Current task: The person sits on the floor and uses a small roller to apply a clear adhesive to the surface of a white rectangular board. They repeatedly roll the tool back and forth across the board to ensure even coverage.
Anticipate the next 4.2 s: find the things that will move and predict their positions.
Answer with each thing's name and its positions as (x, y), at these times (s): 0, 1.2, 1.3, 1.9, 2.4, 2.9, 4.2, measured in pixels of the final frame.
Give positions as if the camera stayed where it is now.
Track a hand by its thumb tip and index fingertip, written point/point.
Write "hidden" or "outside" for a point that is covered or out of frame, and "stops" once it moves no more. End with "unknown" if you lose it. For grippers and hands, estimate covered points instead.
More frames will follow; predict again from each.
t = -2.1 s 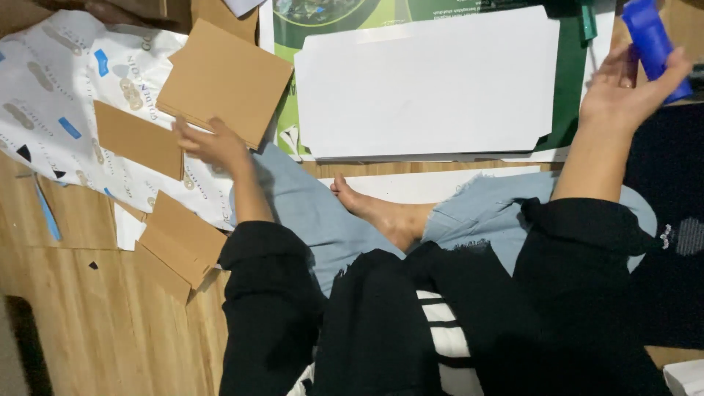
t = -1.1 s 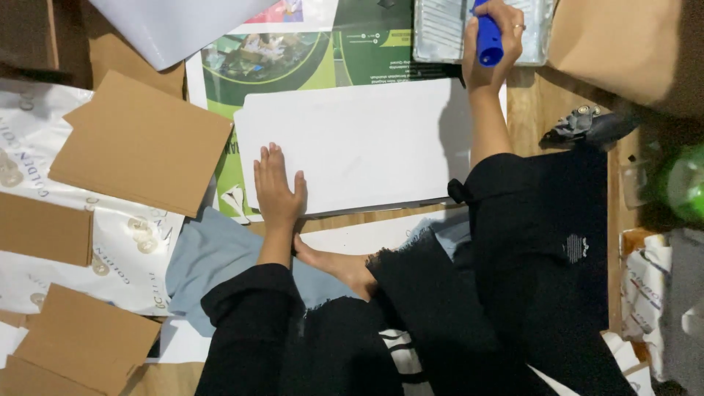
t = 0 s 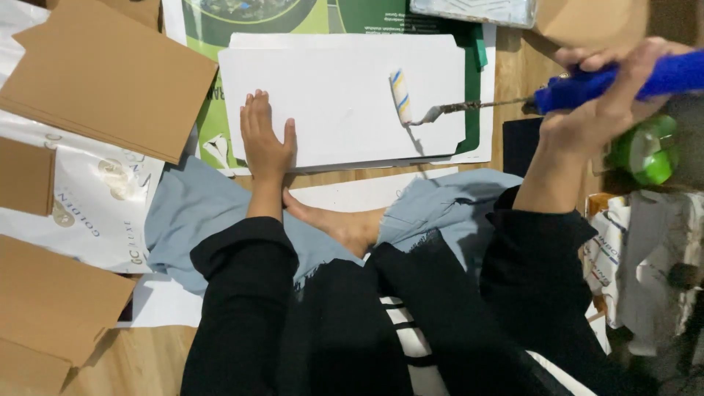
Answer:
paint roller with blue handle: (550, 99) (549, 13) (568, 15) (605, 95) (499, 52) outside (525, 175)
left hand: (286, 117)/(264, 93) (273, 125)/(241, 93) (276, 125)/(244, 94) (275, 123)/(245, 93) (279, 124)/(248, 94) (285, 125)/(255, 95) (282, 121)/(255, 91)
right hand: (638, 55)/(643, 46) outside outside (675, 57)/(684, 74) (492, 66)/(498, 52) outside (562, 185)/(564, 192)

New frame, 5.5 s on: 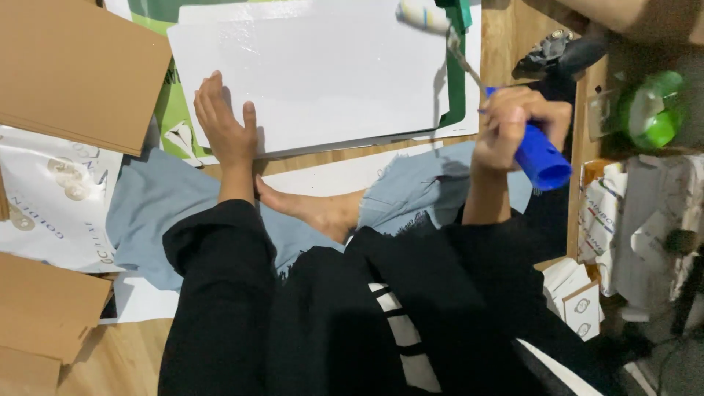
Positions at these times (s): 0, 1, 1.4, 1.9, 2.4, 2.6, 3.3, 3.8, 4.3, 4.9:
paint roller with blue handle: (495, 99) (526, 197) (569, 153) (439, 101) (453, 130) (535, 137) (649, 136) (398, 122) (361, 138) (304, 137)
left hand: (246, 103)/(219, 75) (246, 100)/(224, 75) (245, 100)/(222, 78) (242, 100)/(223, 77) (267, 109)/(250, 80) (251, 103)/(239, 78) (185, 91)/(166, 69) (198, 114)/(180, 104) (193, 110)/(186, 105) (112, 114)/(162, 102)
right hand: (514, 110)/(520, 118) (563, 213)/(570, 220) (653, 149)/(677, 145) (505, 56)/(527, 59) (516, 99)/(524, 112) (594, 112)/(595, 124) outside (446, 78)/(449, 100) (407, 94)/(410, 102) (338, 97)/(359, 88)

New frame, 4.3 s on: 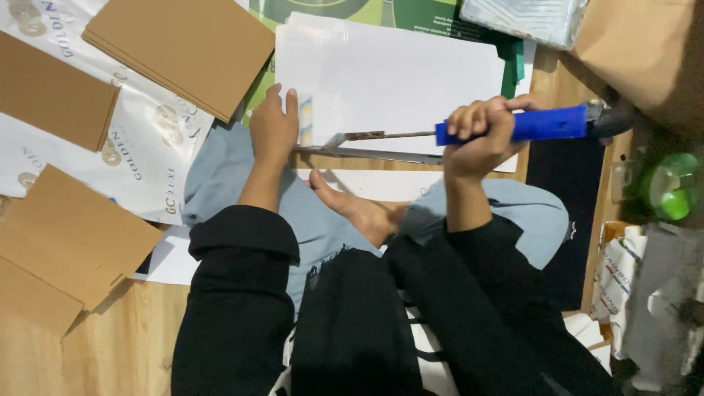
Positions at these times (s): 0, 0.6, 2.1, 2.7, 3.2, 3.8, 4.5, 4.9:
paint roller with blue handle: (445, 133) (424, 108) (363, 81) (368, 106) (380, 139) (400, 157) (552, 136) (572, 121)
left hand: (288, 91)/(278, 88) (229, 77)/(259, 82) (256, 79)/(263, 81) (239, 79)/(251, 85) (218, 85)/(227, 77) (222, 84)/(239, 83) (299, 90)/(282, 83) (302, 88)/(293, 74)
right hand: (497, 101)/(498, 107) (466, 78)/(491, 70) (374, 86)/(381, 91) (384, 104)/(394, 112) (388, 154)/(395, 160) (411, 174)/(419, 180) (586, 132)/(610, 122) (625, 98)/(609, 105)

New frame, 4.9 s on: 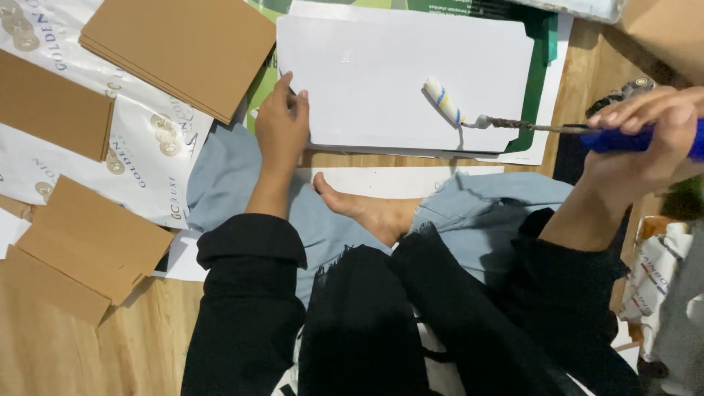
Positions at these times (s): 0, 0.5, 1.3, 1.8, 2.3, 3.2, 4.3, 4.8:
paint roller with blue handle: (596, 137) (547, 97) (495, 145) outside outside (633, 205) (607, 144) (673, 111)
white sheet with notched corners: (404, 79) (399, 81) (395, 86) (394, 84) (391, 81) (389, 83) (397, 80) (399, 81)
left hand: (297, 93)/(288, 77) (272, 83)/(282, 77) (273, 100)/(277, 82) stops
right hand: (663, 115)/(644, 119) (631, 49)/(619, 56) (563, 105)/(576, 111) outside outside (686, 211)/outside (658, 144)/(671, 153) outside

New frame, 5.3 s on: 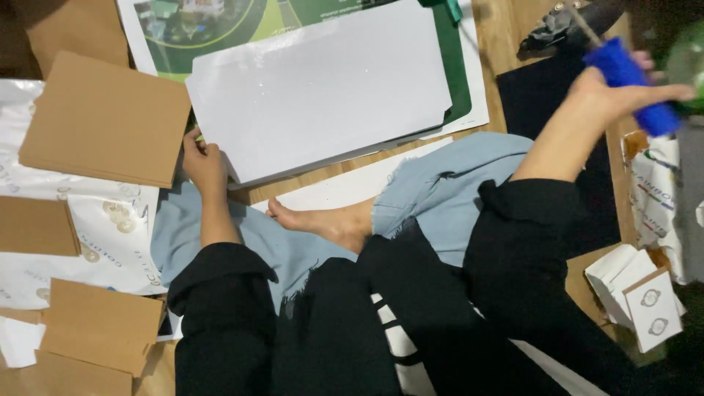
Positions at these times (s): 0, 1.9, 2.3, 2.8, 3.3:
paint roller with blue handle: (607, 57) (525, 29) (535, 13) outside outside
white sheet with notched corners: (321, 92) outside outside outside outside
left hand: (208, 149)/(201, 129) outside outside (235, 123)/(200, 99) (209, 143)/(185, 128)
right hand: (676, 94)/(651, 71) (545, 47)/(535, 36) (569, 13)/(548, 27) (558, 0)/outside outside

